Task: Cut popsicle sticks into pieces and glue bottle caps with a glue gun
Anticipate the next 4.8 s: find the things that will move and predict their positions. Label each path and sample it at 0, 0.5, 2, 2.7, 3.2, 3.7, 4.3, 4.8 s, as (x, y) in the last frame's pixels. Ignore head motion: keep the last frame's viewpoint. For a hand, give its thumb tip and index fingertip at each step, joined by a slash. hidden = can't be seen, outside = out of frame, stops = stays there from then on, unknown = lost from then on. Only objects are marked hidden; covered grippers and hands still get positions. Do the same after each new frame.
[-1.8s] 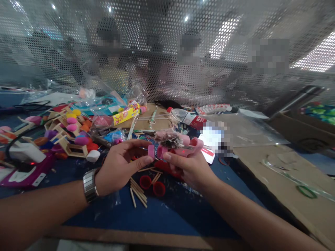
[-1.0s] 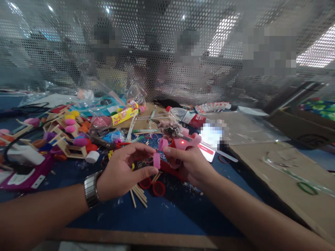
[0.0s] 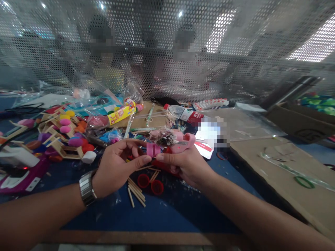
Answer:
pink glue gun: (175, 141) (174, 142) (174, 141) (178, 138) (186, 138) (188, 142) stops
left hand: (152, 157)/(135, 158) (153, 158)/(146, 151) (154, 160)/(147, 147) (153, 158)/(147, 144) (152, 152)/(149, 146) (154, 159)/(150, 145) (154, 163)/(152, 148) (155, 163)/(154, 149)
right hand: (153, 155)/(158, 140) (152, 157)/(156, 140) (153, 155)/(155, 143) (160, 145)/(164, 149) (160, 156)/(169, 146) (153, 162)/(172, 153) stops

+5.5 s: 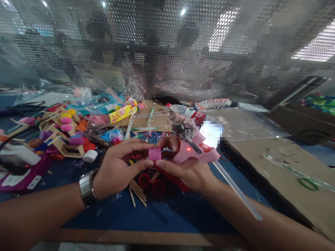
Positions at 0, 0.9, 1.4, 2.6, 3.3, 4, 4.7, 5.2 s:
left hand: (155, 162)/(156, 147) (152, 164)/(153, 148) (152, 163)/(154, 149) (154, 164)/(151, 150) (152, 165)/(156, 153) (152, 162)/(152, 149) (153, 162)/(150, 148) (150, 161)/(151, 153)
right hand: (156, 159)/(174, 152) (155, 162)/(173, 155) (155, 162)/(172, 154) (155, 162)/(173, 155) (155, 160)/(167, 155) (151, 163)/(161, 155) (155, 160)/(170, 156) (155, 159)/(171, 154)

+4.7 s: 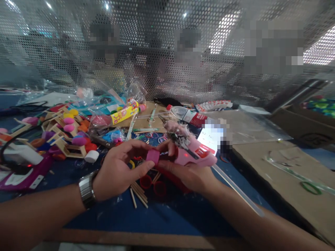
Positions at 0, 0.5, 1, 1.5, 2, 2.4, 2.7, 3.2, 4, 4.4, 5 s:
pink bottle cap: (150, 156) (152, 156) (150, 157) (151, 154) (156, 150) (153, 131) stops
pink bottle cap: (156, 158) (158, 157) (156, 155) (157, 152) (162, 149) (156, 130) stops
pink glue gun: (190, 146) (190, 146) (190, 146) (188, 143) (186, 138) (197, 128) (195, 129) (189, 134) (184, 143) (182, 144) (180, 148)
red bottle cap: (146, 182) (146, 182) (146, 182) (146, 182) (146, 182) (145, 181) (146, 165) (135, 146) (138, 144) (139, 144) (144, 150)
left hand: (155, 163)/(152, 150) (152, 162)/(153, 154) (154, 166)/(154, 154) (154, 162)/(151, 142) (154, 161)/(149, 136) (156, 195)/(148, 177) (154, 174)/(151, 162) (143, 146)/(142, 142) (142, 145)/(142, 139) (144, 149)/(144, 140) (148, 161)/(144, 144)
right hand: (157, 162)/(172, 158) (157, 161)/(173, 156) (156, 161)/(172, 157) (158, 157)/(171, 153) (160, 152)/(172, 148) (181, 127)/(181, 133) (180, 127)/(180, 137) (183, 140)/(178, 143) (173, 155)/(171, 149) (172, 157)/(172, 156) (169, 162)/(160, 151)

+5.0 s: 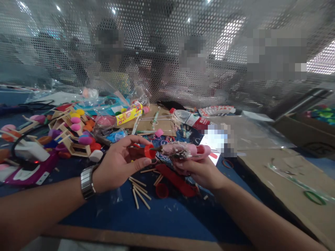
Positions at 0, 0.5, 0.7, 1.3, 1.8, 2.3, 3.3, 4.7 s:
right hand: (173, 164)/(164, 153) (173, 165)/(164, 155) (175, 167)/(164, 154) (178, 169)/(165, 156) (178, 168)/(163, 155) (177, 168)/(164, 155) (178, 170)/(165, 157) (181, 171)/(169, 162)

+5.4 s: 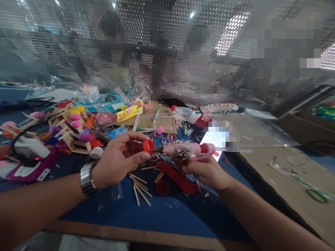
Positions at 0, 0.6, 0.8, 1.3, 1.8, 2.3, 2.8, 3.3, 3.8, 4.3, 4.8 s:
left hand: (153, 155)/(148, 141) (152, 154)/(148, 141) (152, 152)/(148, 140) (152, 152)/(148, 140) (150, 150)/(147, 139) (148, 148)/(147, 138) (147, 148)/(146, 137) (146, 145)/(146, 136) stops
right hand: (183, 170)/(169, 159) (181, 169)/(165, 155) (181, 169)/(163, 153) (181, 170)/(163, 153) (181, 169)/(162, 153) (182, 169)/(161, 152) (182, 169)/(165, 158) (181, 168)/(174, 165) (182, 168)/(175, 164) (183, 167)/(165, 152) (183, 166)/(167, 152)

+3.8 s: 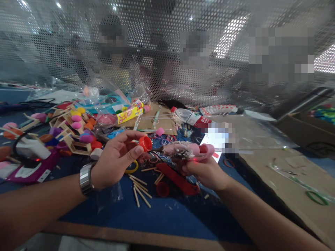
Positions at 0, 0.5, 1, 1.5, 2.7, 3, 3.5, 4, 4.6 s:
red bottle cap: (146, 144) (145, 143) (145, 143) (145, 143) (146, 145) (147, 146) (147, 147) (148, 149) (149, 150)
right hand: (182, 169)/(175, 165) (183, 168)/(166, 154) (183, 167)/(167, 154) (183, 166)/(185, 165) (184, 165)/(185, 163) (183, 165)/(182, 161) (183, 165)/(181, 162) (183, 165)/(182, 161) (183, 165)/(177, 159)

